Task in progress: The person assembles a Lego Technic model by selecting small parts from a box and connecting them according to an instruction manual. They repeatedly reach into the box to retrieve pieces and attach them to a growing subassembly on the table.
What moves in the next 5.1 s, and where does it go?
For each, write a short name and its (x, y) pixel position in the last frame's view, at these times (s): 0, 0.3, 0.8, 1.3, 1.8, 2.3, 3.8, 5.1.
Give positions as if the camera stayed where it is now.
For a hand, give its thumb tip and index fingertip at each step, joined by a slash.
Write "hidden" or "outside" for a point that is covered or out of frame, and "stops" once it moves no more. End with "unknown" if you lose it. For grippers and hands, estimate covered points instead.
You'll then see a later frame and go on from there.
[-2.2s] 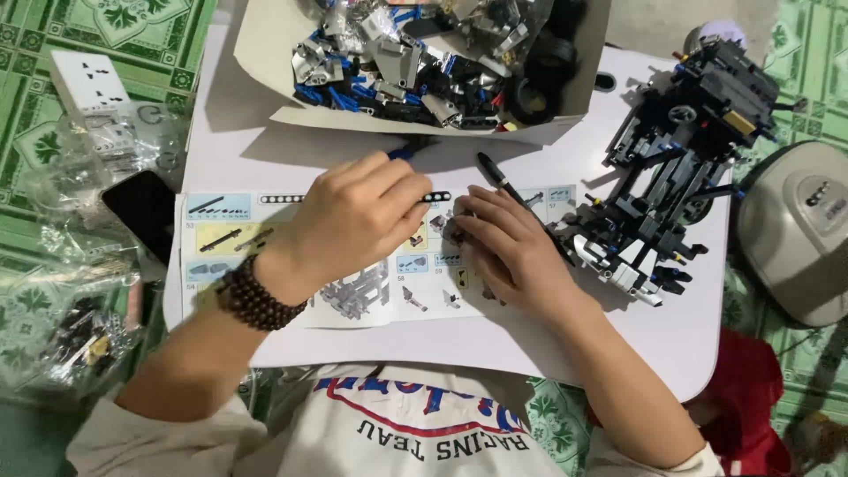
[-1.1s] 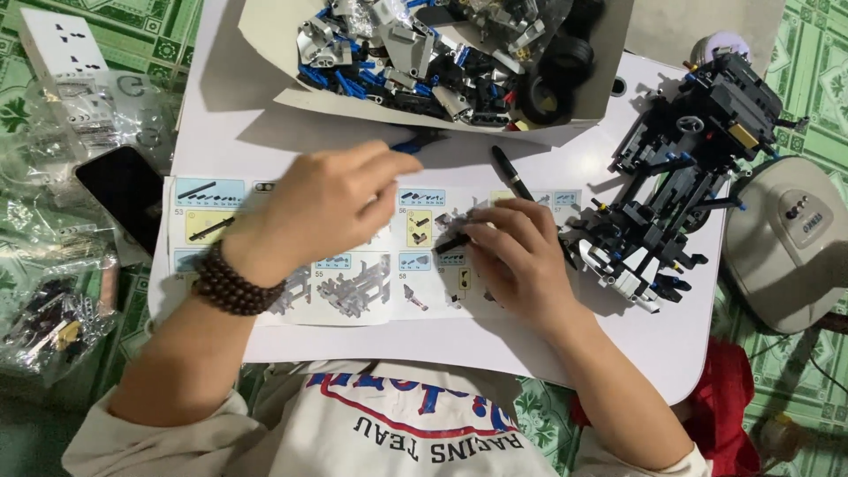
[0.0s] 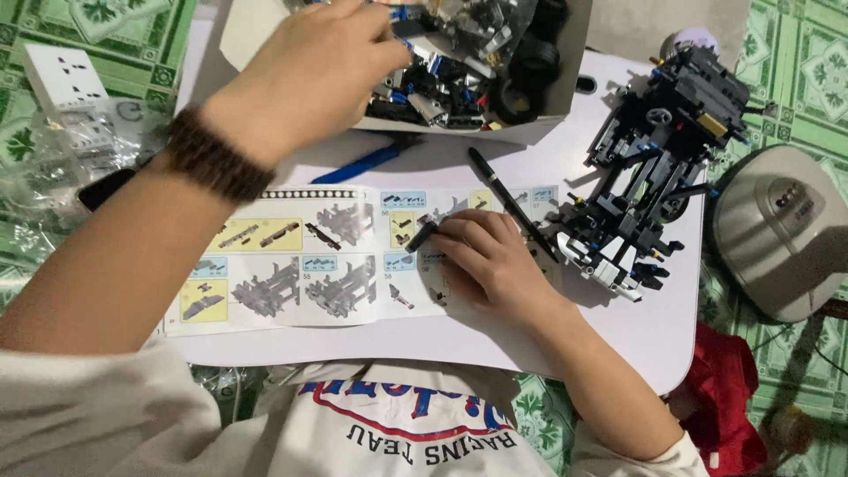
left hand: (352, 71)/(388, 66) (401, 78)/(441, 71) (436, 78)/(440, 75) (413, 38)/(430, 47) (421, 67)/(419, 69) (357, 36)/(367, 54) (288, 26)/(334, 41) (274, 22)/(308, 31)

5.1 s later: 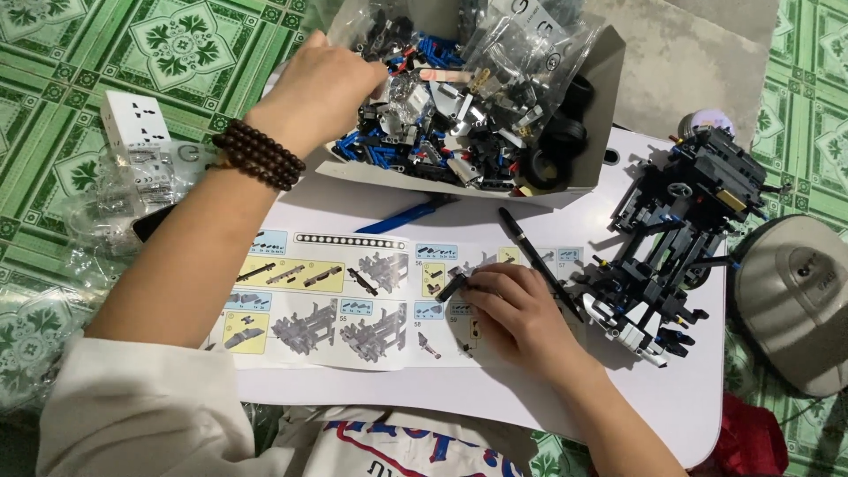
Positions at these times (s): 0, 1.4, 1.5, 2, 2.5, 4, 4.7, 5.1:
left hand: (338, 92)/(365, 100) (424, 281)/(417, 256) (416, 280)/(409, 254) (340, 146)/(333, 138) (386, 124)/(437, 121) (431, 148)/(452, 156) (441, 129)/(463, 146) (405, 132)/(431, 116)

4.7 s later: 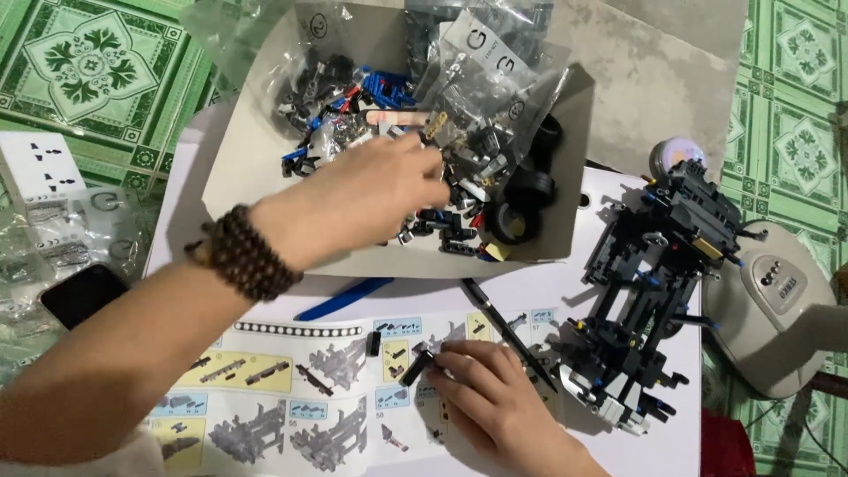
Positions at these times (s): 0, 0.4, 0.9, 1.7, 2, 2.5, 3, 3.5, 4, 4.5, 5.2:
black Technic beam: hidden hidden hidden (374, 268) (400, 347) (400, 358) stops
left hand: (394, 197)/(421, 214) (351, 205)/(380, 182) (355, 231)/(367, 219) (360, 272)/(369, 252) (371, 373)/(417, 330) (416, 221)/(419, 217) (409, 221)/(412, 237) (436, 229)/(438, 220) (401, 350)/(401, 355) (345, 221)/(360, 220) (321, 211)/(354, 212)
right hand: (444, 398)/(425, 376) (437, 394)/(421, 373) (443, 381)/(424, 363) (452, 393)/(434, 376) (449, 391)/(433, 373) (451, 392)/(433, 377) (450, 396)/(429, 381) (453, 398)/(436, 383) (455, 389)/(434, 375) stops

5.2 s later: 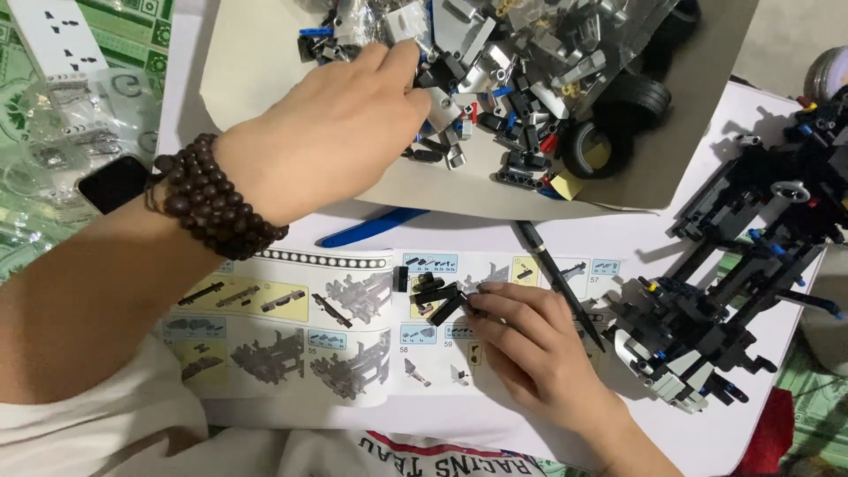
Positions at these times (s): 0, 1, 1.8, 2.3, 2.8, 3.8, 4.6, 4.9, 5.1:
left hand: (351, 114)/(392, 118) (404, 280)/(414, 287) outside/(380, 11) outside outside/(318, 26) (358, 269)/(367, 293) outside/(379, 15) outside (477, 78)/(516, 114)

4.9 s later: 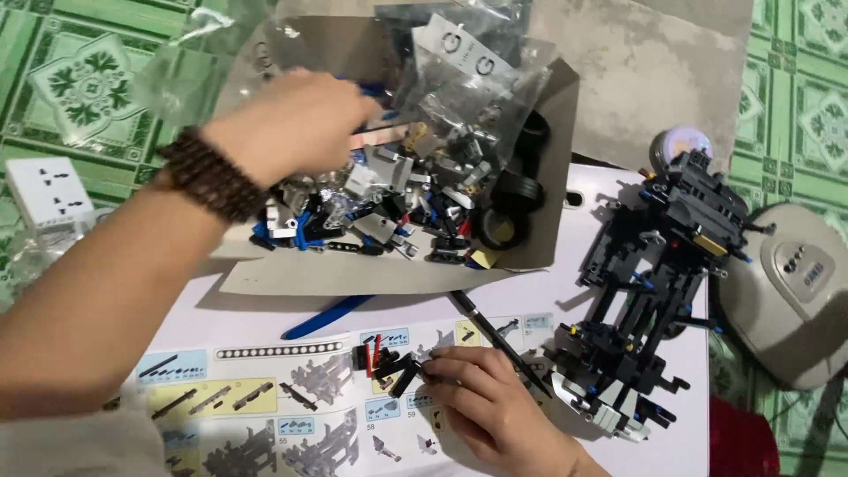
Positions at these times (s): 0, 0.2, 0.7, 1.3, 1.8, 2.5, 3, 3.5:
clear parts bag marked 2: (245, 64) (245, 64) (245, 64) (245, 64) (231, 73) (237, 45) (233, 107) (247, 70)
left hand: (321, 133)/(374, 127) (391, 192)/(427, 211) (299, 194)/(355, 178) (293, 189)/(334, 192) (246, 143)/(281, 150) (161, 3)/(203, 3) (144, 36)/(148, 74) (188, 16)/(116, 42)

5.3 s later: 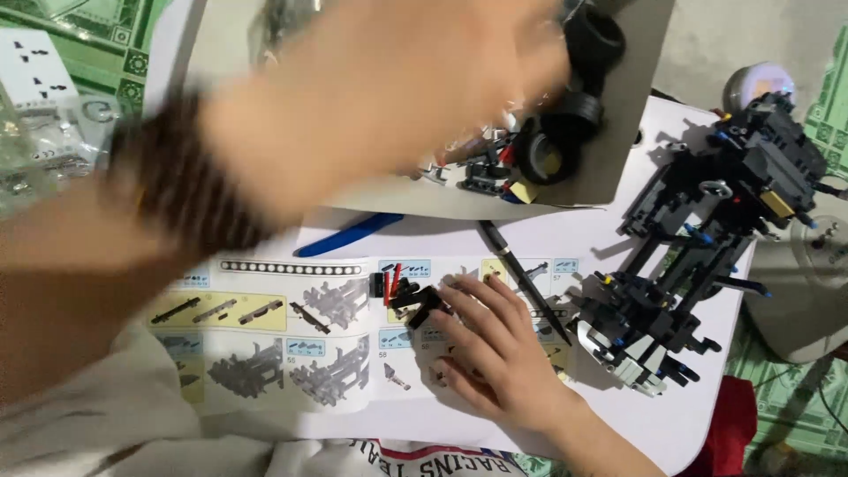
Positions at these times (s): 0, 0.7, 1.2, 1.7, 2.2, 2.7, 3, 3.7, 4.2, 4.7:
left hand: (497, 103)/(488, 124) (374, 308)/(374, 307) (327, 162)/(373, 146) (317, 122)/(342, 118) (378, 130)/(399, 118) (299, 57)/(345, 48) (314, 82)/(346, 38) (337, 64)/(357, 64) (301, 62)/(316, 59) (243, 53)/(250, 69)

